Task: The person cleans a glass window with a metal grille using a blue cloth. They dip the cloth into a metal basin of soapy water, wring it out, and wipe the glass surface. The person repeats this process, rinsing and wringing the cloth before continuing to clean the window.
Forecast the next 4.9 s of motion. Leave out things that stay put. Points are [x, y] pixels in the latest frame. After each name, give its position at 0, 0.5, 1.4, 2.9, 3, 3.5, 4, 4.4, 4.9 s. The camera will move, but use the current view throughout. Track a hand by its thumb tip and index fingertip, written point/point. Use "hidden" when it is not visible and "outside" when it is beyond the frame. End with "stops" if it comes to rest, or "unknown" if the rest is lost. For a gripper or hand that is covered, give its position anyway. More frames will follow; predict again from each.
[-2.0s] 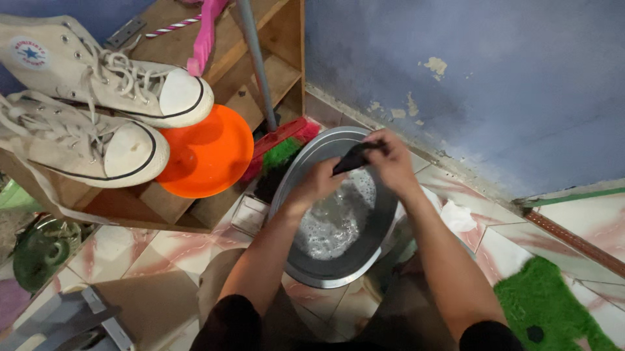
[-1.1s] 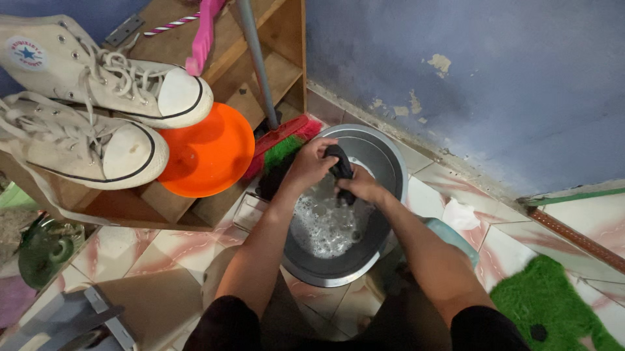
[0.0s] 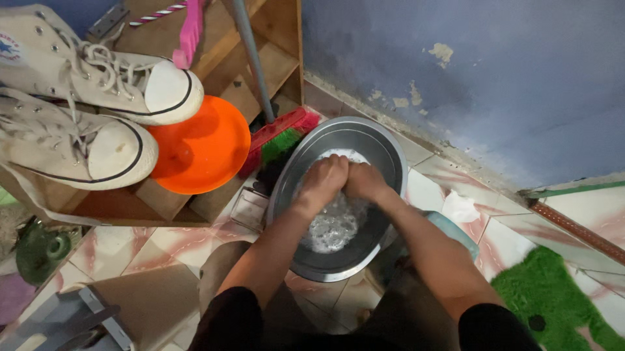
blue cleaning cloth: [348, 175] [339, 174] [344, 176] [348, 157] [348, 158] [359, 161] [338, 155] [344, 161] [350, 153]
left hand: [337, 172]/[339, 166] [340, 185]/[348, 170] [339, 181]/[336, 164] [342, 164]/[341, 150] [340, 166]/[340, 157] [352, 161]/[346, 146] [335, 144]/[334, 140] [339, 145]/[336, 147] [313, 129]/[311, 128]
right hand: [342, 188]/[344, 176] [345, 173]/[347, 167] [344, 181]/[349, 167] [370, 133]/[370, 140] [369, 137]/[369, 142] [367, 140]/[376, 139] [351, 158]/[356, 154] [356, 147]/[349, 148] [392, 129]/[387, 130]

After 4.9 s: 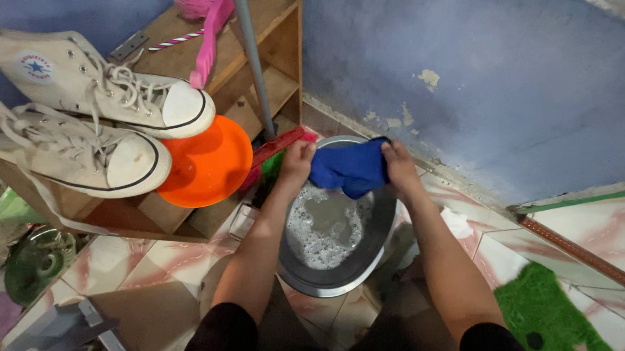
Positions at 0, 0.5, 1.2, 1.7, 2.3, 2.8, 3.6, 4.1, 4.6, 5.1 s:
blue cleaning cloth: [349, 167] [354, 148] [365, 146] [482, 49] hidden hidden hidden hidden hidden hidden
left hand: [314, 144]/[311, 143] [319, 152]/[312, 136] [320, 120]/[320, 96] [380, 13]/outside unknown
right hand: [388, 143]/[384, 144] [397, 147]/[391, 137] [412, 132]/[418, 123] [546, 81]/[563, 24] unknown

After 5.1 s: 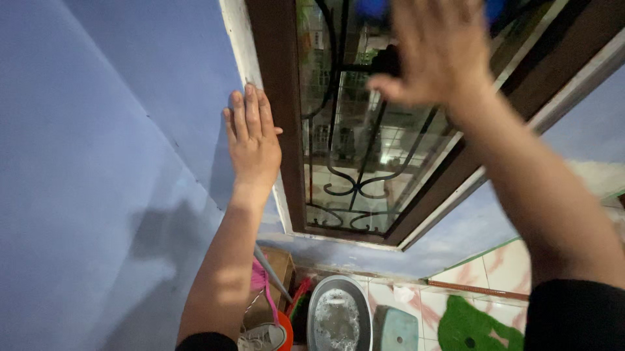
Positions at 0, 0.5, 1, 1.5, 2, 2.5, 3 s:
blue cleaning cloth: [428, 10] [346, 192] [391, 129] [423, 19] [359, 150] [371, 15] outside
left hand: [277, 121]/[258, 92] [276, 119]/[257, 87] [278, 118]/[256, 85] [270, 125]/[250, 96] [275, 122]/[258, 92] [275, 44]/[257, 0] outside
right hand: [365, 81]/outside [352, 214]/[327, 191] [368, 167]/[384, 152] [376, 96]/[406, 55] [359, 181]/[350, 147] [340, 98]/[358, 25] outside

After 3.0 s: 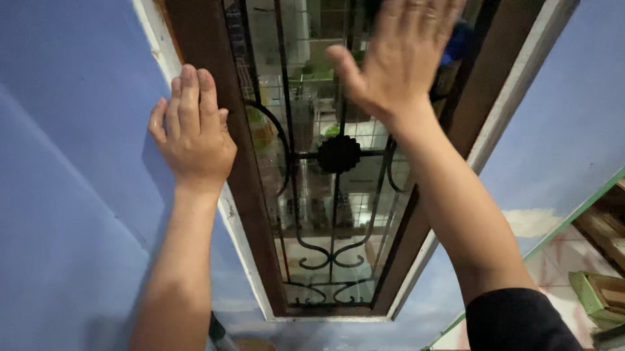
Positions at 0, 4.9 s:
blue cleaning cloth: [439, 37] [454, 66]
right hand: [330, 58]/outside [356, 64]/[429, 12]

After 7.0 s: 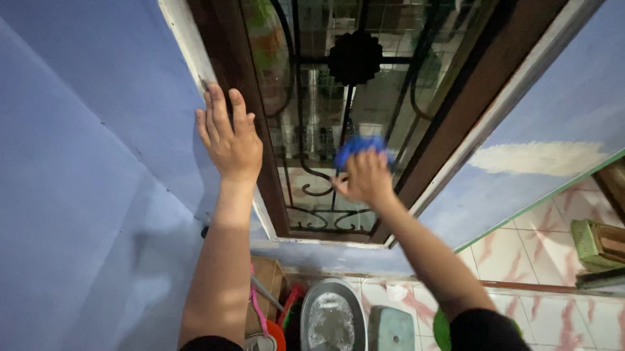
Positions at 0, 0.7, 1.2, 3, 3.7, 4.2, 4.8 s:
blue cleaning cloth: [362, 153] [371, 19] [310, 201] outside [298, 205] [361, 8] [318, 209]
left hand: [251, 112]/[235, 90] [243, 116]/[226, 94] [243, 115]/[226, 94] [237, 118]/[218, 96] [235, 123]/[210, 98] [241, 127]/[213, 100] [244, 122]/[214, 94]
right hand: [336, 182]/[355, 155] [326, 89]/[347, 33] [316, 229]/[302, 201] [261, 74]/outside [310, 225]/[290, 214] [288, 63]/outside [326, 230]/[308, 214]

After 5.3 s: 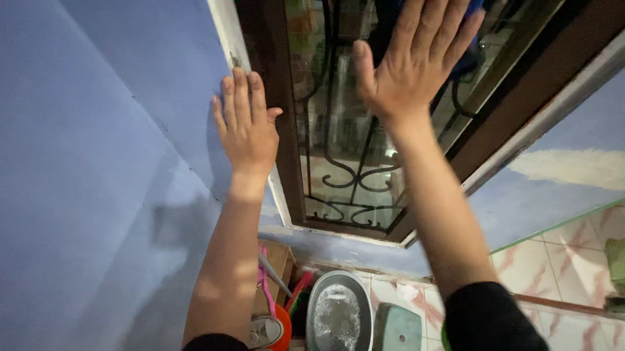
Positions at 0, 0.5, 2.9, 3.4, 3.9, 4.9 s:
blue cleaning cloth: [435, 21] [390, 216] outside outside hidden hidden
left hand: [279, 104]/[253, 74] [285, 111]/[258, 79] outside outside outside unknown
right hand: [369, 52]/[422, 13] [359, 204]/[386, 206] outside outside unknown

